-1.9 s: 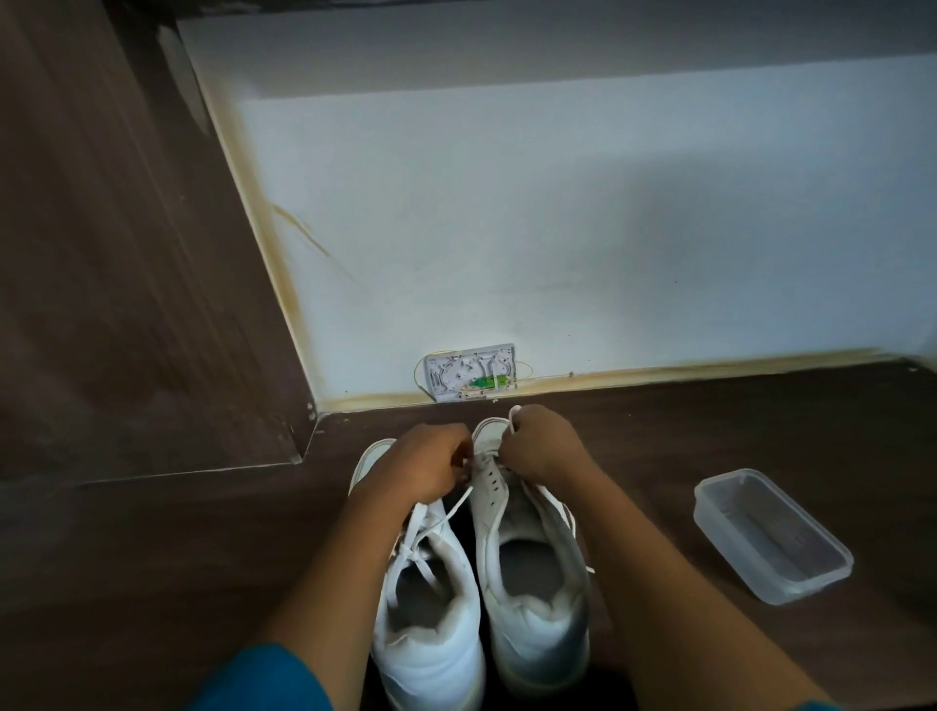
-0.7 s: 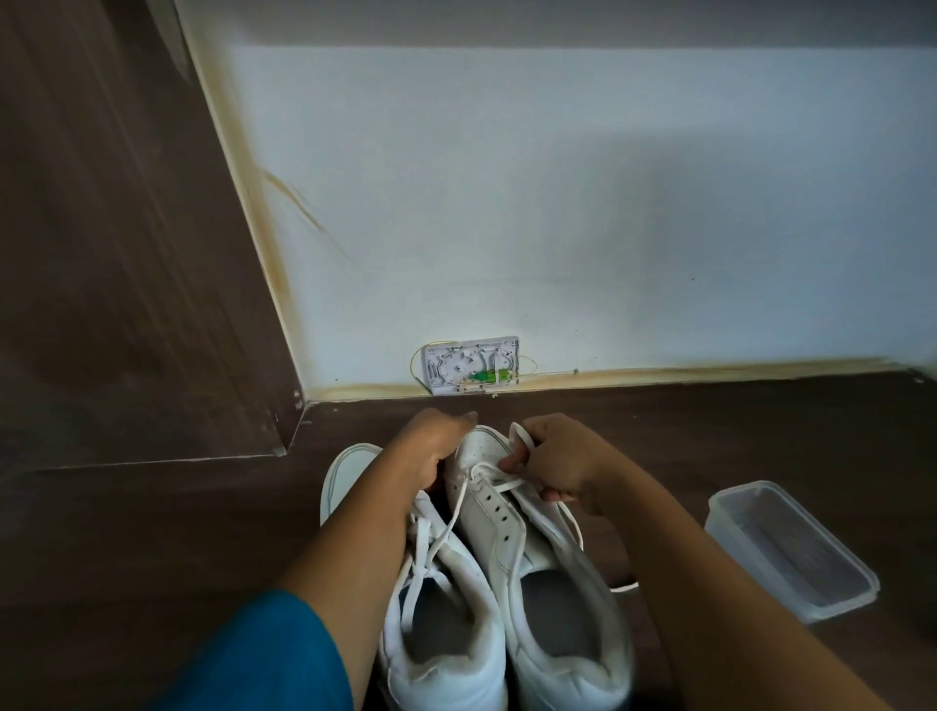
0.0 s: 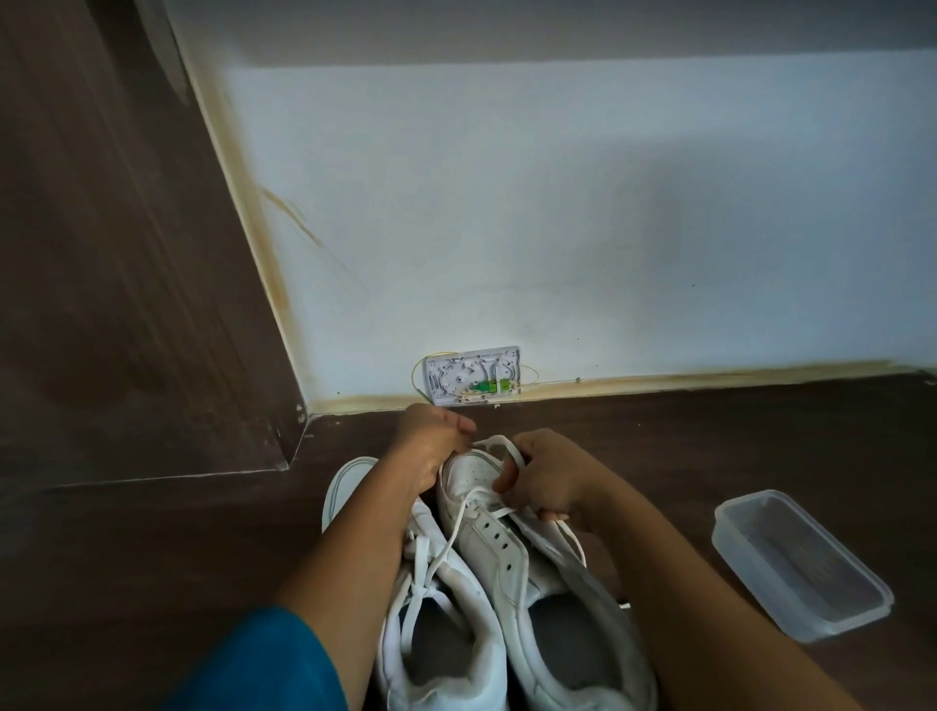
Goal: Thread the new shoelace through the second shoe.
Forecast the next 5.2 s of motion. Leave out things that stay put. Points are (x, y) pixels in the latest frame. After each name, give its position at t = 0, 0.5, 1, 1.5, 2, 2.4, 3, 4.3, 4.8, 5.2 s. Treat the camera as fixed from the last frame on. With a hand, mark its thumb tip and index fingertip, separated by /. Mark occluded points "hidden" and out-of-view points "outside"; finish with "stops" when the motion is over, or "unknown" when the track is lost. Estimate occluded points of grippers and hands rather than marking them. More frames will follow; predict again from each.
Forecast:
white sneaker, partly laced: (550, 589) (570, 618) (568, 631) (567, 634) (568, 634) (558, 619) (548, 611) (558, 621) stops
white flat shoelace: (508, 452) (528, 446) (509, 478) (508, 458) (527, 463) (566, 478) (447, 449) (512, 394) (539, 444) (544, 450)
left hand: (462, 456)/(475, 435) (525, 527)/(503, 516) (504, 440)/(521, 434) (496, 523)/(508, 521) (504, 516)/(493, 520) (491, 495)/(487, 500) (433, 421)/(418, 392) (462, 385)/(485, 406) (502, 441)/(495, 398) (515, 511)/(522, 515)
right hand: (516, 501)/(501, 490) (536, 440)/(523, 437) (519, 540)/(503, 520) (507, 440)/(501, 463) (529, 415)/(519, 448) (572, 432)/(568, 470) (556, 490)/(556, 489) (578, 398)/(580, 427) (581, 407)/(580, 446) (570, 433)/(593, 446)

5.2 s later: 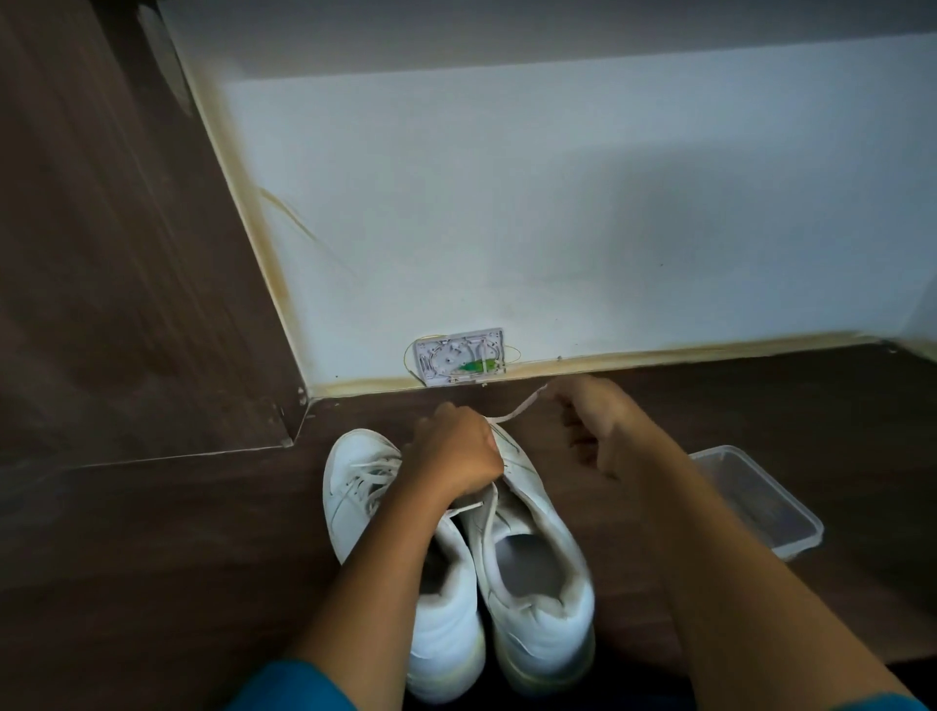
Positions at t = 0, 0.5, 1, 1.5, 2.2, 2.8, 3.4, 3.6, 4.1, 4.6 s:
white flat shoelace: (515, 412) (507, 409) (471, 414) (498, 442) (481, 431) (482, 418) (480, 428) (437, 411) (467, 438) (496, 425)
left hand: (491, 466)/(497, 470) (497, 470)/(514, 456) (499, 473)/(510, 460) (496, 468)/(520, 454) (462, 396)/(473, 404) (464, 358)/(486, 373) (481, 403)/(486, 422) (453, 356)/(455, 391) (474, 392)/(479, 433) (458, 418)/(462, 432)
right hand: (539, 397)/(557, 405) (522, 459)/(523, 459) (517, 450)/(506, 458) (509, 487)/(496, 442) (486, 456)/(477, 446) (503, 469)/(504, 464) (504, 408)/(496, 392) (495, 450)/(491, 451) (485, 450)/(484, 457) (502, 385)/(503, 425)

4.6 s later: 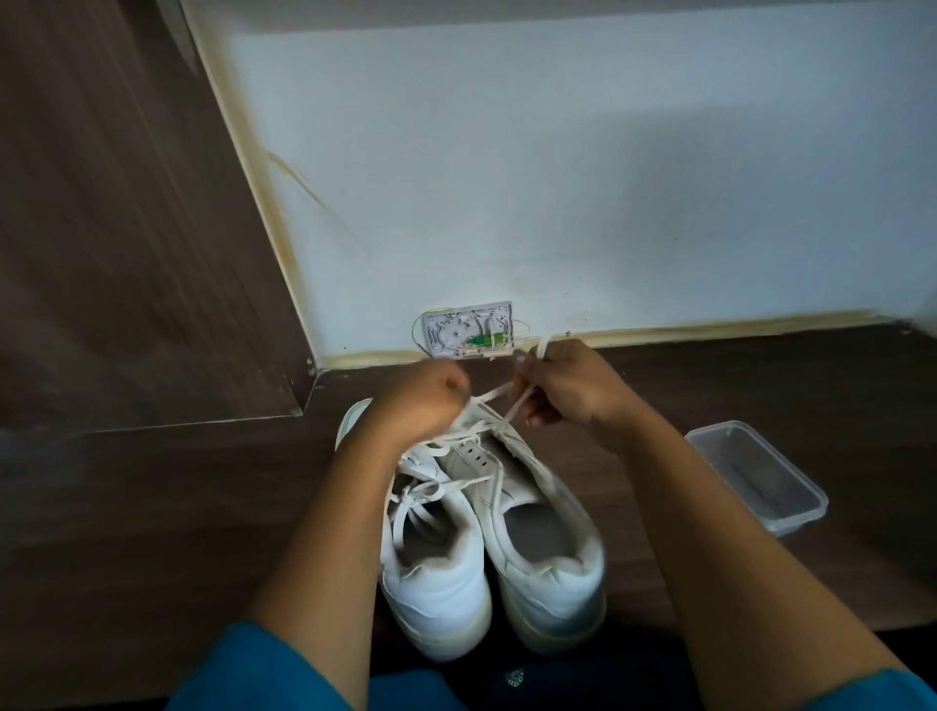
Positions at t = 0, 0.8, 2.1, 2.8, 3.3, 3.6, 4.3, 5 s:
white flat shoelace: (507, 396) (471, 364) (497, 426) (505, 425) (501, 425) (495, 429) (512, 427) (534, 424)
left hand: (469, 388)/(473, 402) (453, 294)/(484, 295) (503, 297)/(494, 339) (510, 404)/(527, 388) (483, 411)/(488, 401) (479, 429)/(484, 434) (492, 423)/(501, 432) (532, 417)/(523, 419)
right hand: (514, 355)/(514, 395) (599, 332)/(590, 305) (492, 345)/(479, 389) (482, 383)/(490, 395) (487, 402)/(495, 405) (500, 460)/(520, 456) (535, 440)/(525, 436) (540, 378)/(526, 381)

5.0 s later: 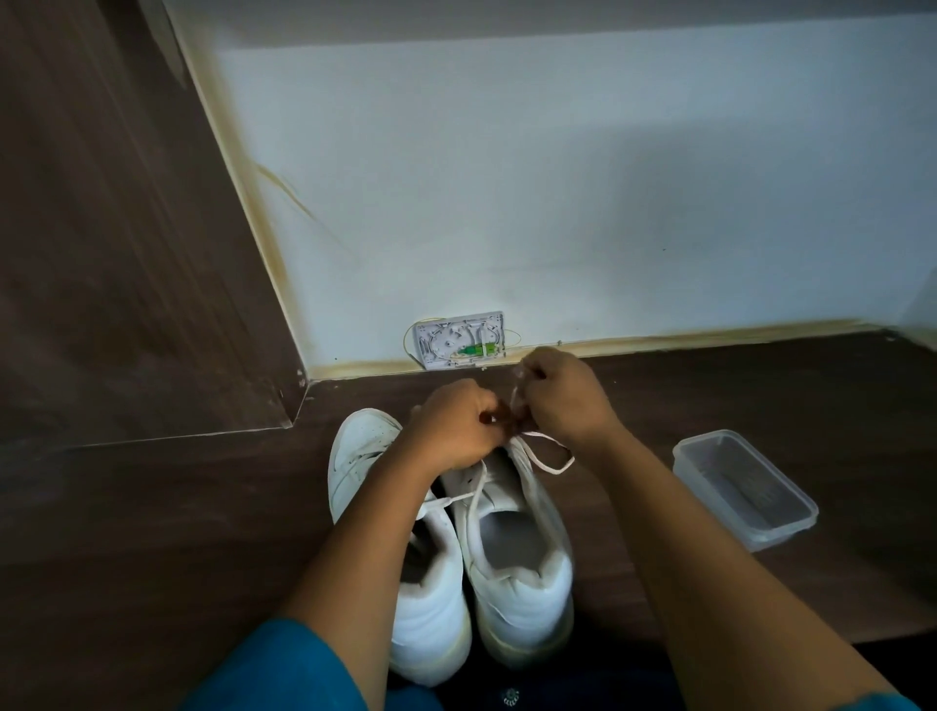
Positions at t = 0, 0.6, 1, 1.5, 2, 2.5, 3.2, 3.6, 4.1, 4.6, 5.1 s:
white flat shoelace: (524, 435) (514, 404) (496, 399) (512, 408) (515, 428) (546, 371) (567, 350) (539, 412) (517, 407) (517, 418) (496, 392)
left hand: (523, 428)/(513, 431) (505, 420)/(513, 419) (485, 345)/(506, 345) (495, 400)/(515, 411) (496, 432)/(510, 428) (488, 438)/(503, 434) (577, 411)/(599, 417) (491, 429)/(483, 415) (501, 388)/(506, 366) (510, 388)/(520, 353) (475, 381)/(485, 390)
right hand: (531, 389)/(516, 393) (525, 340)/(522, 331) (509, 424)/(504, 432) (528, 383)/(520, 372) (522, 405)/(528, 423) (588, 274)/(588, 302) (589, 312)/(572, 280) (507, 339)/(492, 323) (498, 331)/(496, 358) (483, 341)/(487, 393) (621, 259)/(610, 289)

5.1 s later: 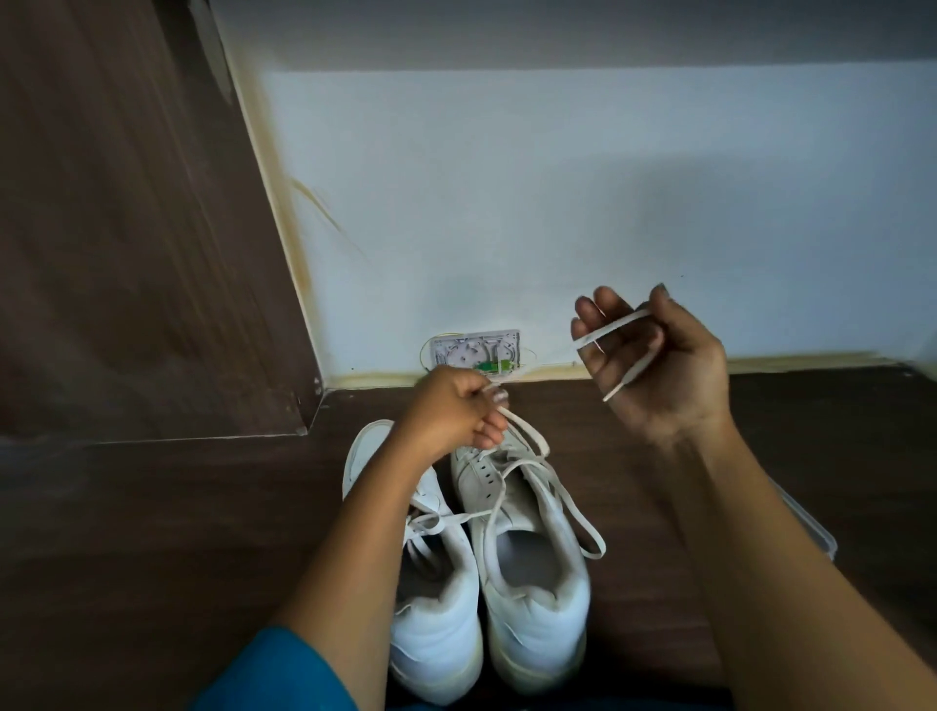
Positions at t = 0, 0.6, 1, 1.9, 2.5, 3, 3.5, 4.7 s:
white flat shoelace: (517, 410) (523, 458) (511, 469) (485, 459) (478, 453) (473, 454) (496, 444) (494, 427)
left hand: (494, 398)/(504, 408) (487, 461)/(477, 455) (464, 463)/(477, 446) (460, 459)/(471, 443) (458, 455)/(475, 446) (458, 475)/(481, 452) (456, 458)/(473, 445) (478, 387)/(487, 406)
right hand: (647, 287)/(637, 315) (539, 427)/(498, 414) (485, 436)/(502, 449) (490, 456)/(495, 464) (482, 439)/(481, 439) (478, 447)/(474, 448) (494, 458)/(479, 445) (498, 398)/(484, 376)

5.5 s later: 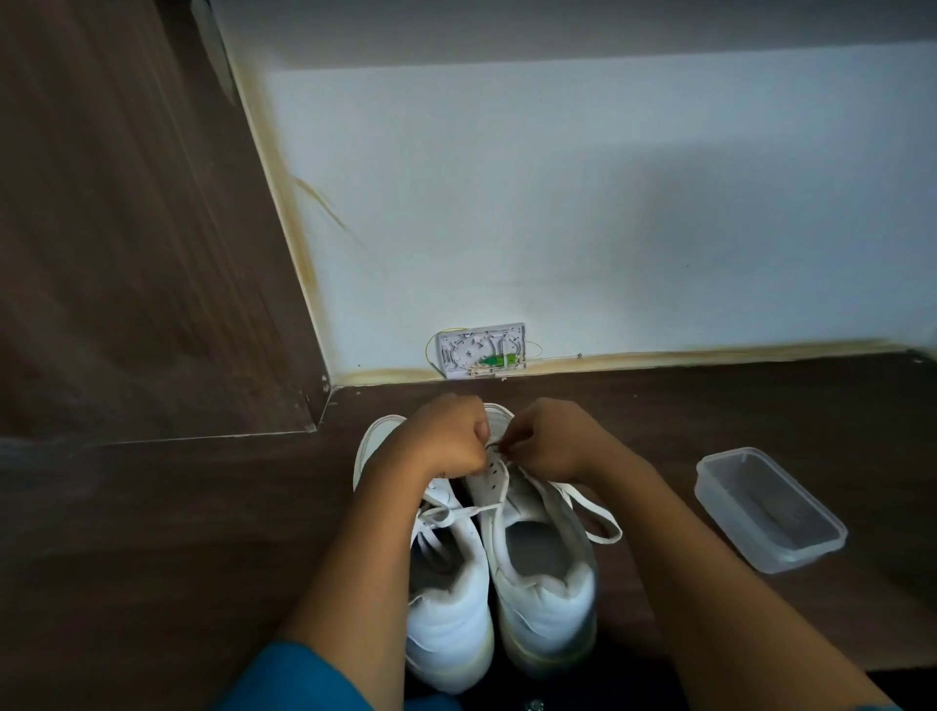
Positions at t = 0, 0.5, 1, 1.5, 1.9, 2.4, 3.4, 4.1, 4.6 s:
white flat shoelace: (502, 453) (509, 448) (522, 442) (511, 418) (505, 438) (494, 444) (488, 438) (509, 421) (500, 401)
left hand: (472, 460)/(481, 439) (464, 446)/(466, 469) (461, 446)/(469, 451) (501, 418)/(503, 356) (491, 441)/(486, 417) (473, 452)/(468, 434) (472, 462)/(471, 432) (504, 422)/(515, 430) (497, 361)/(512, 369)
right hand: (508, 445)/(498, 450) (512, 442)/(519, 449) (538, 429)/(523, 427) (513, 396)/(506, 390) (492, 411)/(486, 422) (514, 430)/(518, 436) (513, 473)/(491, 458) (532, 377)/(532, 385) (495, 445)/(491, 441)

